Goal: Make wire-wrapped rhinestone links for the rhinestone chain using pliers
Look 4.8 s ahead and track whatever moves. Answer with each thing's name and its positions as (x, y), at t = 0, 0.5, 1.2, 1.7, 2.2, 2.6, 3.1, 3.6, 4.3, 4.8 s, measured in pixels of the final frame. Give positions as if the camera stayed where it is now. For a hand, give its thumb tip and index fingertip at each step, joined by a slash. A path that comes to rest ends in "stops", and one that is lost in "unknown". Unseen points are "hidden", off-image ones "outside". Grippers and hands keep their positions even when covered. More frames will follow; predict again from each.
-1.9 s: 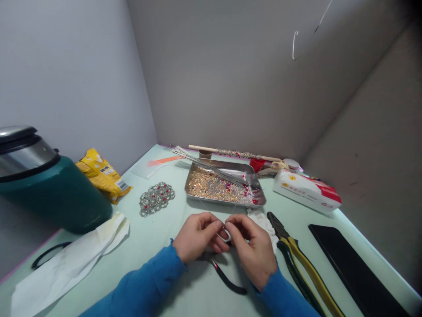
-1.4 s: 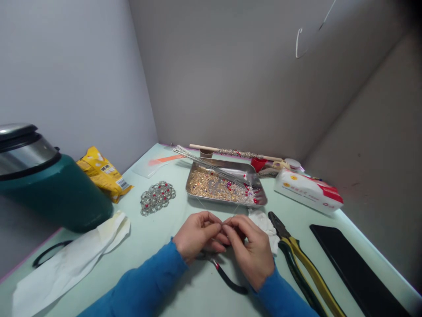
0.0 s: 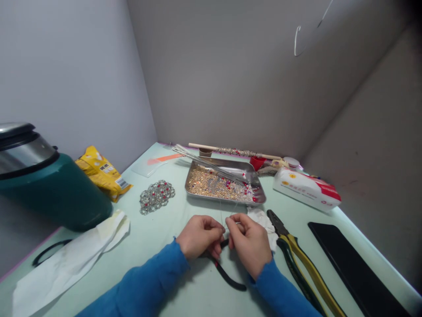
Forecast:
small black-handled pliers: (218, 266) (218, 266) (220, 249) (231, 224) stops
thin silver wire with rhinestone: (224, 229) (223, 227) (211, 210) (212, 209) (212, 209) (214, 213) (216, 215) (214, 213) (216, 215) (214, 211)
left hand: (226, 231)/(224, 234) (225, 227)/(223, 235) (214, 209)/(212, 213) (213, 209)/(210, 214) (214, 210)/(210, 215) (215, 217)/(212, 219) (218, 217)/(215, 220) (217, 215)/(213, 219) stops
right hand: (227, 218)/(227, 227) (231, 216)/(230, 218) (230, 253)/(223, 249) (234, 226)/(230, 230) (234, 227)/(232, 230) (235, 225)/(233, 224) (236, 223)/(234, 227) (235, 224)/(234, 224) (237, 223)/(235, 224) (236, 227)/(233, 224)

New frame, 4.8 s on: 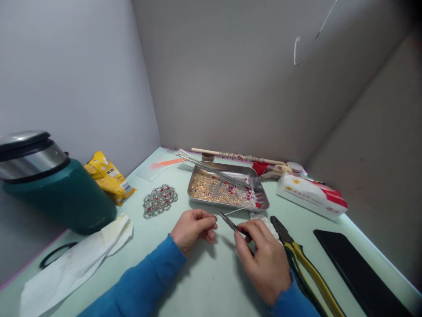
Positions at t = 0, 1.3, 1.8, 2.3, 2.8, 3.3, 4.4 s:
small black-handled pliers: (236, 229) (235, 230) (234, 230) (234, 230) (234, 230) (234, 230) (231, 261)
thin silver wire with rhinestone: (217, 217) (217, 218) (217, 216) (216, 216) (213, 215) (215, 215) (230, 234)
left hand: (220, 219)/(216, 222) (220, 219)/(218, 224) (221, 218)/(218, 224) (220, 217)/(217, 223) (216, 216)/(214, 221) (219, 217)/(215, 222) (235, 234)/(233, 244)

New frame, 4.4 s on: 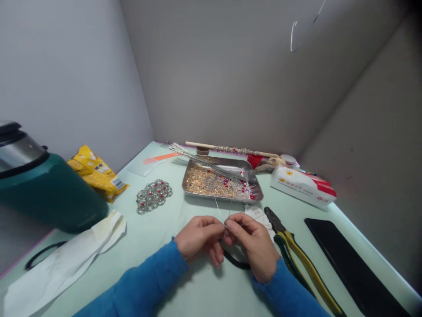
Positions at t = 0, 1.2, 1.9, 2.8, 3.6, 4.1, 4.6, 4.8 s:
small black-handled pliers: (226, 253) (226, 253) (226, 253) (226, 253) (226, 253) (220, 246) (228, 227) (229, 226)
thin silver wire with rhinestone: (225, 226) (222, 224) (223, 226) (226, 228) (227, 228) (210, 208) (210, 208) (213, 210)
left hand: (229, 226)/(227, 236) (222, 222)/(220, 226) (228, 223)/(222, 227) (231, 228)/(224, 228) (227, 229)/(225, 235) (212, 208)/(210, 210) (213, 208)/(210, 213) (214, 210)/(212, 214)
right hand: (227, 220)/(228, 226) (227, 220)/(227, 226) (230, 220)/(228, 232) (230, 224)/(229, 238) (231, 218)/(234, 236) (225, 256)/(220, 239) (233, 228)/(229, 233) (232, 228)/(227, 232)

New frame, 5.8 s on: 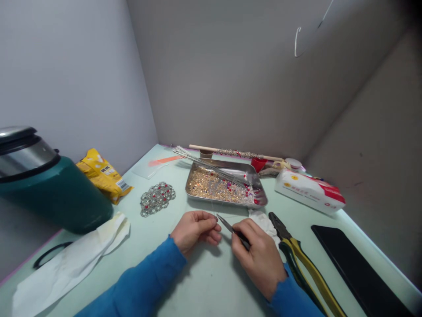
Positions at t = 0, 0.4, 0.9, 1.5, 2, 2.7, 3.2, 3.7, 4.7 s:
small black-handled pliers: (234, 231) (233, 232) (232, 232) (232, 232) (227, 253) stops
thin silver wire with rhinestone: (217, 217) (216, 218) (215, 218) (215, 217) (219, 221) (230, 229) (229, 231) (223, 226) (226, 228)
left hand: (221, 220)/(218, 223) (220, 219)/(217, 223) (220, 219)/(216, 224) (220, 218)/(216, 222) (222, 223)/(216, 225) (233, 226)/(231, 240) (232, 229)/(226, 235) (226, 220)/(222, 228) (226, 220)/(230, 234)
right hand: (235, 233)/(232, 236) (234, 234)/(231, 237) (235, 236)/(230, 238) (235, 236)/(230, 239) (228, 233)/(226, 222) (233, 226)/(234, 233) (233, 227)/(233, 236) (227, 228)/(228, 235) (229, 227)/(228, 244)

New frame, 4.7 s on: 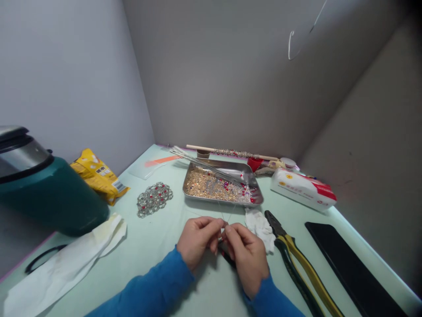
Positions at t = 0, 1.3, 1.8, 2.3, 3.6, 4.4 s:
right hand: (226, 225)/(225, 242) (229, 221)/(229, 228) (223, 227)/(224, 240) (223, 226)/(224, 240) (306, 231)/(293, 218) (329, 269)/(291, 233)

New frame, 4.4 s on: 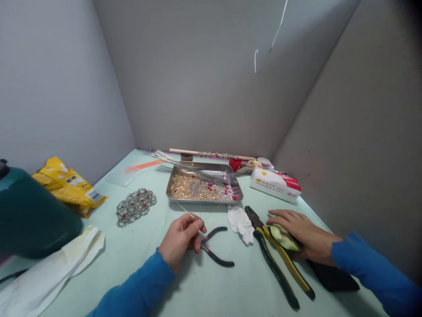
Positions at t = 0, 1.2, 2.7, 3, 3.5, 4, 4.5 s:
thin silver wire with rhinestone: (201, 221) (200, 220) (190, 210) (178, 202) (193, 210) (203, 219) (196, 217)
pale green fruit slice: (284, 238) (268, 204) stops
small crumpled white tissue: (241, 224) (241, 224) (241, 224) (241, 224) (241, 224) (237, 222) (232, 220)
left hand: (204, 219)/(203, 230) (201, 215)/(202, 224) (192, 209)/(190, 214) (181, 204)/(179, 207) (193, 212)/(190, 217) (206, 218)/(200, 223) (200, 214)/(196, 223)
right hand: (297, 251)/(267, 224) (201, 220)/(201, 235) (197, 298)/(195, 269) outside/(182, 282) outside unknown

